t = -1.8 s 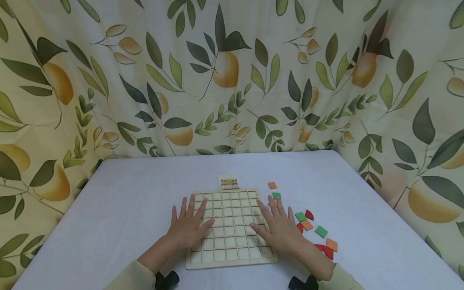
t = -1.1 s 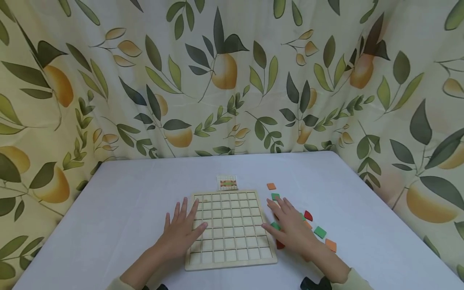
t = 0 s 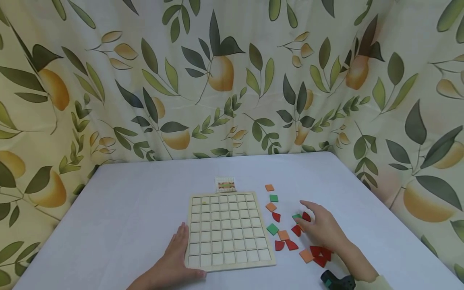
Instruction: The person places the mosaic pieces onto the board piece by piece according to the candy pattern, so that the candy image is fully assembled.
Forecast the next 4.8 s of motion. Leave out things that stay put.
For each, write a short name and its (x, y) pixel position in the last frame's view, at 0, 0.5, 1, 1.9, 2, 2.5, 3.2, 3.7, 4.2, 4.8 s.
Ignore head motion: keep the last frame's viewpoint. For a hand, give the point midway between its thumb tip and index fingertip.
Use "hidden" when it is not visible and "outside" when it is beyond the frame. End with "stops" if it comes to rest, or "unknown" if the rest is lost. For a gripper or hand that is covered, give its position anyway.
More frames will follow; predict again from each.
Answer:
red quarter-circle tile: (306, 217) (306, 217) (307, 216) (307, 214) (307, 214) (299, 211) (275, 211) (263, 213) (258, 214) (255, 212)
right hand: (304, 211) (312, 214) (314, 215) (312, 214) (313, 214) (305, 212) (282, 210) (270, 214) (265, 214) (263, 211)

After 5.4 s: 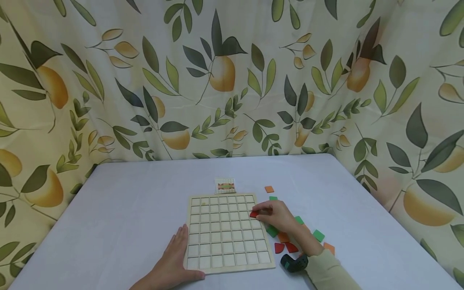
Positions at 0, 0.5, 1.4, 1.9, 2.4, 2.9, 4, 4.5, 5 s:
right hand: (261, 212) (262, 213) (262, 211) (267, 198) (273, 189) (278, 185) (278, 187) (279, 188) (277, 192)

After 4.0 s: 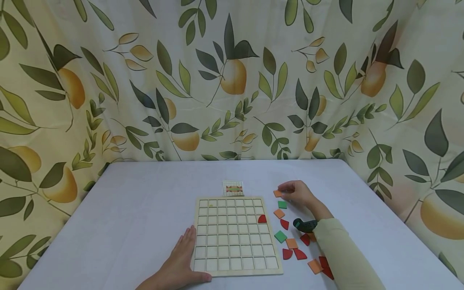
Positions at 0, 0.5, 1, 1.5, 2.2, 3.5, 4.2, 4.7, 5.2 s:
orange square tile: (278, 193) (279, 194) (276, 198) (274, 205) (270, 217) (265, 227) stops
right hand: (287, 191) (288, 192) (286, 197) (283, 204) (280, 216) (274, 226) (274, 226) (273, 227) (283, 223)

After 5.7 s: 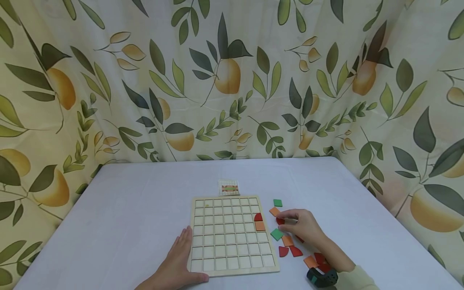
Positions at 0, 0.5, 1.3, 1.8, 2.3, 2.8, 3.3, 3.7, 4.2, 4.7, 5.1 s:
red quarter-circle tile: (281, 222) (280, 221) (281, 221) (278, 221) (272, 225) (266, 233) (265, 234) stops
right hand: (284, 220) (286, 221) (288, 221) (284, 220) (280, 224) (273, 232) stops

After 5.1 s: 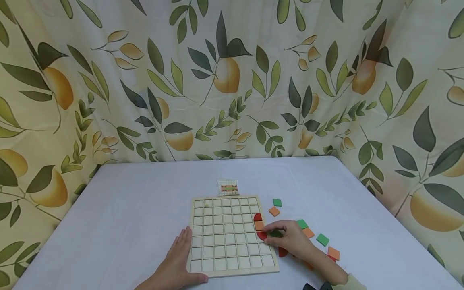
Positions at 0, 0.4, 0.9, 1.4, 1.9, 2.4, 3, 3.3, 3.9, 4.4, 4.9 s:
red quarter-circle tile: (282, 252) (282, 252) (282, 252) (282, 251) (285, 248) (284, 245) (283, 244) (282, 242) (282, 242) (283, 242) (278, 238)
right hand: (271, 235) (281, 235) (287, 246) (287, 252) (289, 248) (289, 246) (290, 245) (286, 241) (286, 241) (286, 241) (282, 236)

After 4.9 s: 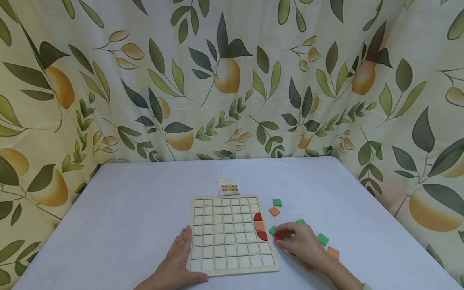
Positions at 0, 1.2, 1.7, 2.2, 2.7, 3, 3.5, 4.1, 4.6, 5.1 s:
red quarter-circle tile: (278, 238) (258, 224) (254, 219) (250, 217) stops
right hand: (282, 236) (263, 223) (258, 218) (255, 215) (253, 215) (252, 215) (251, 216) (255, 211) (266, 203) (276, 199)

